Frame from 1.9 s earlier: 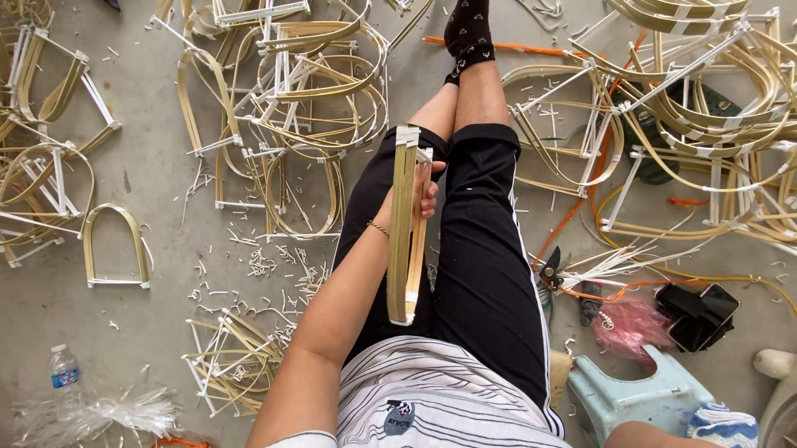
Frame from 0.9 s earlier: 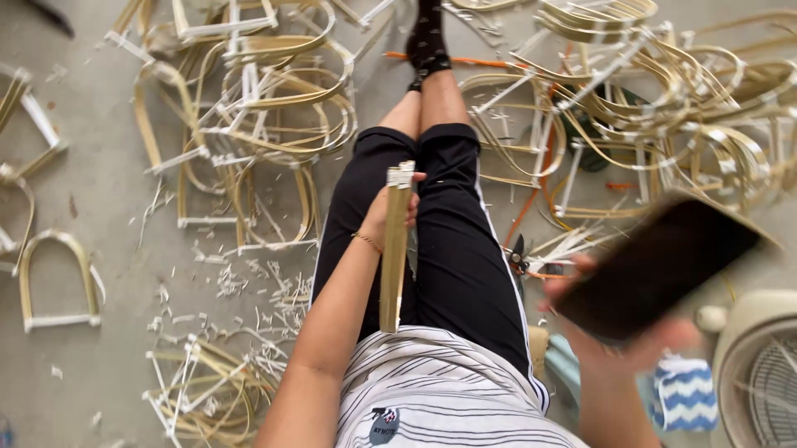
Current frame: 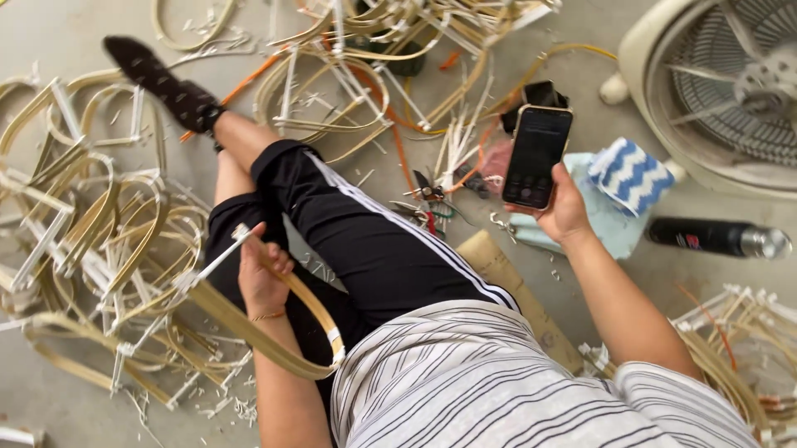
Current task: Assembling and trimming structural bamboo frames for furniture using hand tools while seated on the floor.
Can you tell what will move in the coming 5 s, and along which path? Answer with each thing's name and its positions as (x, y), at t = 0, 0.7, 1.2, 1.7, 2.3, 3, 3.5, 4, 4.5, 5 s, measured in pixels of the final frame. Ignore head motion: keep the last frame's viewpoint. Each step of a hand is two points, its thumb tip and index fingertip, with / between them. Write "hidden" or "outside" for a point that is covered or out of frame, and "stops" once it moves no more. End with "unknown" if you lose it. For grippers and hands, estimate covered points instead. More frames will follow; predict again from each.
black smartphone: (537, 157) (640, 195) (643, 186) stops
red-handled pruning shears: (431, 195) (431, 195) (431, 195) (467, 174) (400, 273) (370, 278) (367, 278) (358, 230) (338, 184) (352, 213)
U-shaped bamboo frame with white crossbar: (265, 305) (210, 322) (343, 295) (373, 325) (383, 372) (391, 382) (394, 367) (384, 356) (382, 281) (284, 317)
left hand: (243, 241)/(261, 228) (228, 233)/(252, 224) (308, 204)/(316, 188) (328, 222)/(340, 203) (322, 282)/(329, 257) (332, 292)/(334, 271) (332, 292)/(336, 276) (318, 277)/(322, 263) (241, 319)/(224, 281) (242, 268)/(269, 255)
right hand: (555, 169)/(533, 150) (660, 194)/(662, 188) (450, 203)/(470, 176) (475, 192)/(490, 168) (438, 291)/(415, 263) (430, 290)/(379, 246) (413, 288)/(378, 249) (398, 247)/(389, 231) (363, 232)/(351, 214) (396, 223)/(398, 200)

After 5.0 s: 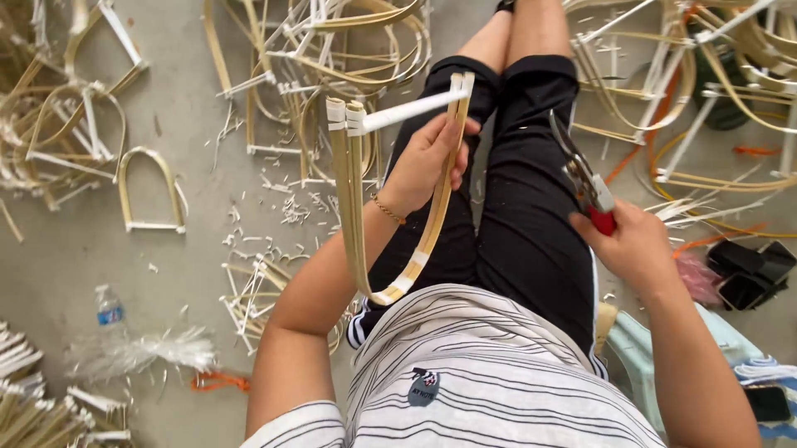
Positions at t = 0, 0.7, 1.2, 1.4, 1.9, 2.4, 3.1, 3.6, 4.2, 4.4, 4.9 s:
red-handled pruning shears: (588, 184) (603, 225) (594, 220) stops
U-shaped bamboo frame with white crossbar: (396, 187) (357, 24) (357, 24) (357, 24) (357, 24) hidden hidden hidden hidden hidden hidden
U-shaped bamboo frame with white crossbar: (630, 72) (630, 72) (630, 72) (654, 77) (704, 136) (597, 211) (568, 202) (543, 220) (513, 206) (457, 238) (450, 254)
left hand: (457, 126)/(476, 139) (388, 101)/(364, 73) (469, 141)/(455, 108) (471, 142)/(456, 111) (559, 182)/(554, 140) (490, 188)/(500, 161) (482, 237)/(477, 205) (449, 181)/(462, 168) (475, 133)/(486, 108) (533, 251)/(535, 227) (526, 287)/(516, 274)
right hand: (571, 224)/(591, 209) (586, 245)/(597, 247) (602, 143)/(624, 122) (619, 120)/(622, 124) (740, 259)/(700, 259) (593, 314)/(595, 303) (595, 222)/(584, 204) (577, 269)/(573, 240) (576, 270)/(577, 233) (582, 252)/(565, 252) (538, 276)/(543, 297)

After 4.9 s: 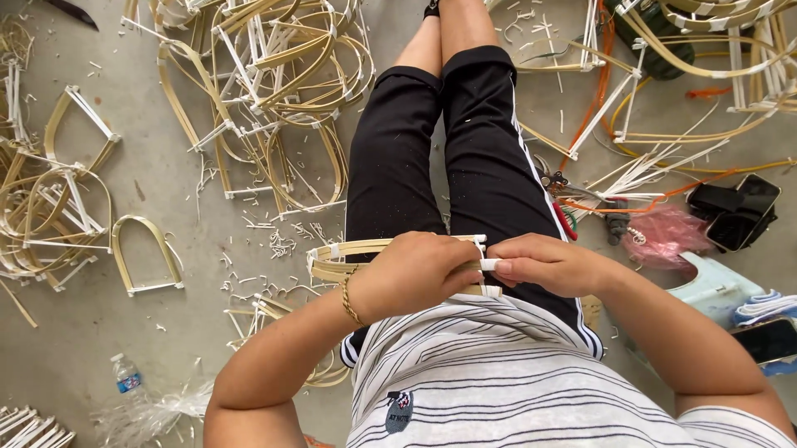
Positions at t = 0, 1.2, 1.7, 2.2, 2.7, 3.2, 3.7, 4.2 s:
red-handled pruning shears: (557, 199) (557, 199) (557, 199) (588, 193) (518, 235) (513, 214) (568, 192) hidden
U-shaped bamboo frame with white crossbar: (401, 264) (386, 232) (389, 250) (406, 270) (442, 313) (423, 309) (308, 55) (308, 55)
left hand: (481, 279)/(469, 268) (397, 116)/(408, 89) (427, 158)/(441, 156) (457, 171)/(476, 163) (456, 207)/(472, 197) (446, 211)/(463, 207) (329, 134)/(291, 104) (434, 156)/(417, 122)
right hand: (496, 265)/(509, 283) (560, 226)/(583, 197) (561, 215)/(593, 172) (576, 238)/(570, 218) (533, 284)/(515, 218) (514, 255)/(512, 232) (565, 218)/(588, 185) (542, 163)/(567, 132)

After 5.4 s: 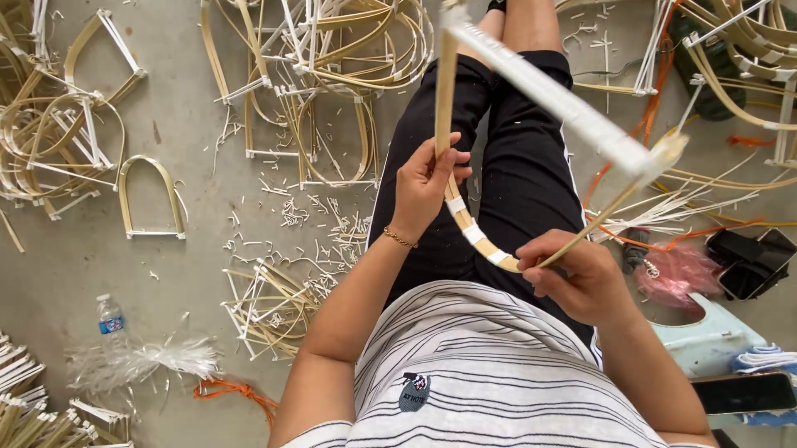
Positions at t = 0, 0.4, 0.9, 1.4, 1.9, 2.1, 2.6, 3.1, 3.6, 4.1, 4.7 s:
U-shaped bamboo frame with white crossbar: (542, 156) (547, 162) (591, 201) (538, 192) (440, 51) outside hidden hidden hidden hidden hidden
U-shaped bamboo frame with white crossbar: (759, 135) (759, 135) (759, 135) (759, 135) (759, 135) (759, 135) (759, 135) (673, 142) (564, 188) (576, 214) (583, 206)
left hand: (452, 153)/(458, 136) (446, 168)/(451, 151) (489, 232)/(485, 191) (465, 133)/(466, 104) (364, 32)/(349, 19) (379, 68)/(340, 41) (453, 130)/(436, 95) (516, 150)/(504, 97) (475, 153)/(473, 132) (468, 234)/(486, 205) (462, 230)/(480, 212)
right hand: (532, 270)/(528, 251) (549, 259)/(555, 236) (630, 205)/(624, 186) (593, 218)/(596, 191) (606, 195)/(625, 152) (611, 196)/(624, 175) (624, 168)/(638, 161) (711, 199)/(708, 175) (619, 220)/(695, 168) (665, 222)/(707, 178) (678, 218)/(711, 162)

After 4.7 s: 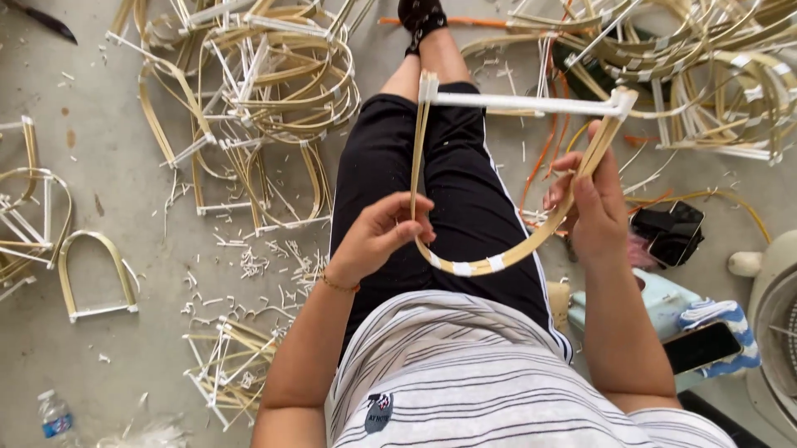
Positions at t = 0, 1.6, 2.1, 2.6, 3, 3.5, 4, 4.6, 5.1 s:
U-shaped bamboo frame with white crossbar: (508, 72) (508, 72) (539, 104) (540, 115) (450, 134) (447, 154) (462, 165) (470, 211) (465, 221)
right hand: (585, 176)/(595, 129) (494, 125)/(502, 112) (538, 152)/(540, 149) (582, 206)/(593, 198) (530, 243)/(543, 195) (475, 271)/(478, 261) (478, 254)/(485, 226) (533, 203)/(525, 172) (530, 206)/(523, 172)

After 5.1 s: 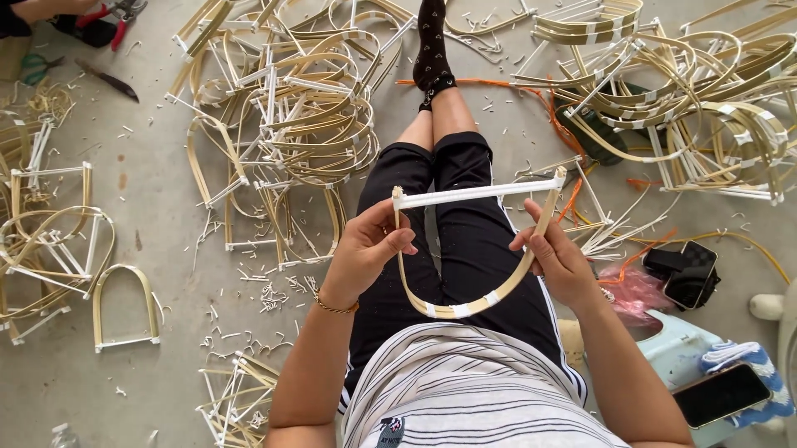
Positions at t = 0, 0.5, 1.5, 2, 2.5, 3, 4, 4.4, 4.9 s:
red-handled pruning shears: (517, 248) (517, 248) (517, 248) (530, 274) (542, 262) (563, 237) (497, 280) (492, 280) (491, 259)
U-shaped bamboo frame with white crossbar: (476, 246) (479, 240) (374, 260) (406, 271) (422, 335) (426, 352) (426, 359) (429, 359) (409, 342)
left hand: (408, 233)/(415, 203) (391, 207)/(402, 189) (421, 215)/(426, 224) (445, 225)/(454, 220) (451, 249)/(459, 239) (448, 258)/(455, 245) (450, 261)/(460, 259) stops
right hand: (537, 236)/(528, 207) (537, 262)/(537, 219) (519, 290)/(531, 273) (532, 286)/(541, 269) (543, 298)/(538, 263) (544, 303)/(531, 276) (515, 325)/(490, 261) (507, 322)/(489, 265) (495, 293)/(492, 274)

